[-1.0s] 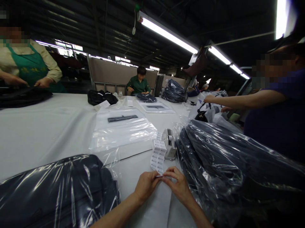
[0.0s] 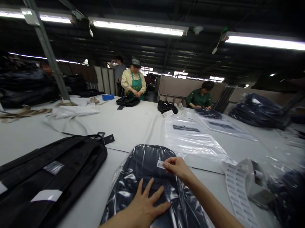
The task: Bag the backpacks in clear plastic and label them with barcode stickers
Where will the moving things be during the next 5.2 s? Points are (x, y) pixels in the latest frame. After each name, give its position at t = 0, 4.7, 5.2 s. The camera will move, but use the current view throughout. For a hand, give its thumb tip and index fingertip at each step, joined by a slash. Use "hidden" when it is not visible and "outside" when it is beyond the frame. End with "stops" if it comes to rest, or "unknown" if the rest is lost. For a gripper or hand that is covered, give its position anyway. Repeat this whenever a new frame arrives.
black backpack with white strap bands: (50, 177) (50, 177) (64, 176)
left hand: outside/(172, 203) (77, 163)/(84, 157) outside

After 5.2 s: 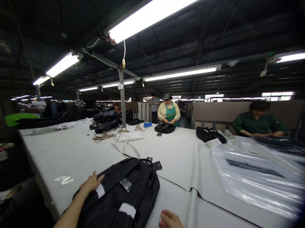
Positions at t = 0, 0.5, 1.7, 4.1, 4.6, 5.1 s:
black backpack with white strap bands: (122, 193) (126, 204) outside outside stops
left hand: (103, 174)/(96, 172) (105, 187)/(103, 190) outside (220, 191)/(205, 180) (220, 177)/(218, 179) (251, 206)/(262, 213)
right hand: (160, 212)/(162, 213) (154, 200)/(155, 195) unknown

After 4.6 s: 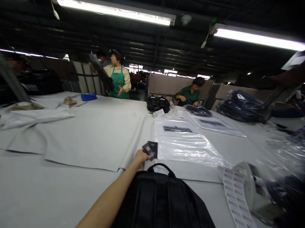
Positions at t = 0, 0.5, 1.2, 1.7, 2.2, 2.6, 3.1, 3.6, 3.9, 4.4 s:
black backpack with white strap bands: (160, 204) (160, 204) (160, 204) (160, 204) (160, 204) (149, 202) (149, 204) (155, 208) (154, 209) (156, 201)
left hand: (149, 149)/(148, 151) (155, 186)/(163, 190) (150, 170)/(149, 169) (149, 200)/(156, 208) (155, 169)/(156, 173) (168, 164)/(167, 167) (153, 165)/(153, 166) (151, 203)/(152, 176) (149, 196)/(151, 174) (144, 215)/(148, 190)

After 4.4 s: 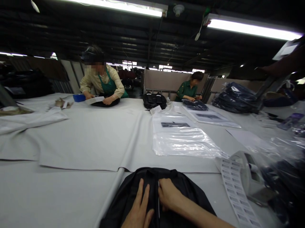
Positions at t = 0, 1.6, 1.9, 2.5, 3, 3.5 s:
left hand: (147, 211)/(150, 187) (157, 158)/(155, 159) (163, 200)/(161, 171) unknown

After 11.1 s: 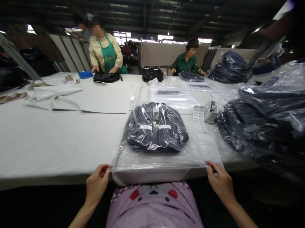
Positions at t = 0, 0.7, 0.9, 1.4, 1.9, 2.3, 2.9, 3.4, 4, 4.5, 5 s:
clear plastic bag: (156, 138) (156, 138) (156, 139) (155, 140) (154, 140) (152, 135) (152, 132) (152, 133) (153, 133) (152, 129) (152, 124)
left hand: (110, 169)/(108, 169) (112, 171)/(108, 172) (128, 170)/(127, 169) (136, 175)/(133, 172) (141, 171)/(135, 169) (139, 172)/(136, 180) (141, 153)/(146, 154) (139, 154)/(146, 153) (140, 158)/(146, 155) (140, 158)/(145, 155) (143, 137)/(143, 144)
right hand: (206, 168)/(204, 164) (203, 165)/(204, 164) (196, 164)/(199, 162) (212, 169)/(215, 163) (169, 153)/(162, 145) (165, 147)/(160, 137) (174, 147)/(170, 148) (175, 169)/(166, 158) (167, 157)/(170, 155) (169, 151)/(166, 150) (169, 143)/(165, 144)

